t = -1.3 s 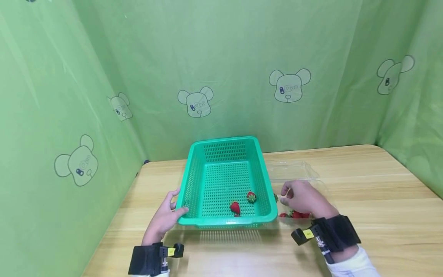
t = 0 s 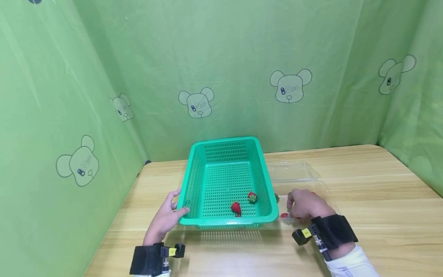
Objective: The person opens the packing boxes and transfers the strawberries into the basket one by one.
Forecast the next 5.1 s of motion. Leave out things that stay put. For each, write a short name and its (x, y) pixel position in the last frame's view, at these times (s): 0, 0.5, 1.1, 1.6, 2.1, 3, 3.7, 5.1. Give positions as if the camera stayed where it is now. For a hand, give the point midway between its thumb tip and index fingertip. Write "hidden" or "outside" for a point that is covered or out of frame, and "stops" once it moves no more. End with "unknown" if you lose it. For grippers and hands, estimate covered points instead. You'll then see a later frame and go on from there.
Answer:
red strawberry: hidden hidden hidden (294, 213) (290, 207) (287, 201) (286, 199) (286, 193)
right hand: (301, 211) (304, 213) (302, 211) (300, 206) (297, 202) (294, 196) (293, 195) (291, 190)

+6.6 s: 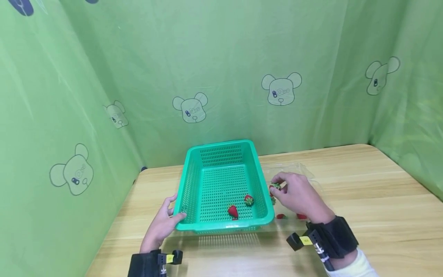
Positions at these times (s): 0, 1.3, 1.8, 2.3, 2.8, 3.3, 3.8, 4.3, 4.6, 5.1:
red strawberry: (275, 189) (258, 191) (246, 214) stops
red strawberry: (281, 216) (281, 216) (281, 216) (281, 216) (281, 216) (280, 211) (280, 205) (282, 199) (282, 197) (282, 195)
right hand: (280, 187) (269, 186) (277, 185) (283, 197) (286, 210) (291, 214) (290, 207) (289, 203) (289, 202) (286, 199)

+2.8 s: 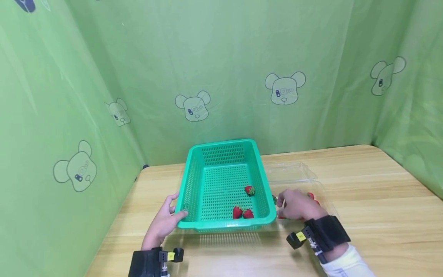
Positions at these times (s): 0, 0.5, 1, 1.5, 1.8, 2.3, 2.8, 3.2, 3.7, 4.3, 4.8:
red strawberry: (281, 215) (282, 211) (282, 204) (284, 199) (284, 197) (285, 195) (285, 194) (285, 192) (284, 190) stops
right hand: (288, 210) (293, 214) (292, 208) (291, 203) (291, 202) (288, 199) (287, 196) (287, 194) (287, 192) (287, 190) (284, 189)

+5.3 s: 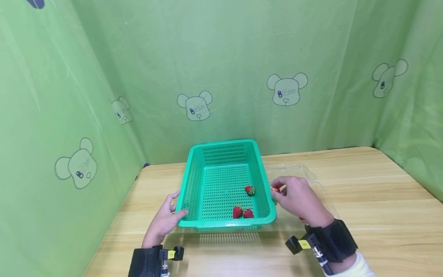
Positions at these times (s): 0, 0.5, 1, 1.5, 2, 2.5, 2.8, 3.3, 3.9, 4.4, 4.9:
red strawberry: (276, 189) (266, 189) (255, 212) stops
red strawberry: (275, 200) (275, 200) (275, 200) (275, 200) (276, 202) (277, 204) (277, 202) (278, 198) (280, 194) (280, 191) (279, 189)
right hand: (280, 190) (272, 190) (272, 185) (283, 181) (280, 196) (286, 207) (286, 203) (285, 198) (285, 194) (285, 191) (284, 190)

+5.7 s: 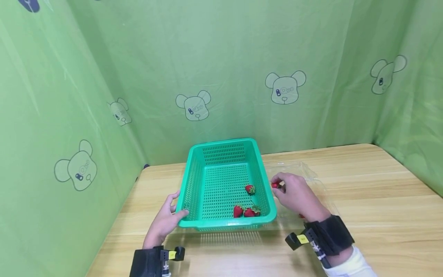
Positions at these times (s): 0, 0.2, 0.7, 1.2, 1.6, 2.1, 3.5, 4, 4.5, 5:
red strawberry: (278, 185) (276, 185) (269, 186) (251, 207) stops
red strawberry: hidden hidden hidden hidden hidden (301, 201) (299, 190) (298, 188) stops
right hand: (282, 186) (280, 186) (274, 188) (267, 189) (276, 181) (306, 185) (304, 193) (303, 190) (302, 188) (301, 187)

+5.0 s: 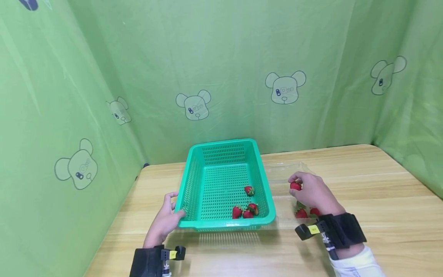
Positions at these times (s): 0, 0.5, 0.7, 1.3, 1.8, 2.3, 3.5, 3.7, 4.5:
red strawberry: (296, 185) (293, 184) (291, 184) (284, 184) (275, 185) (267, 186) (211, 186) stops
right hand: (299, 187) (296, 184) (294, 184) (287, 184) (278, 185) (272, 184) (302, 192) (303, 197) (302, 198)

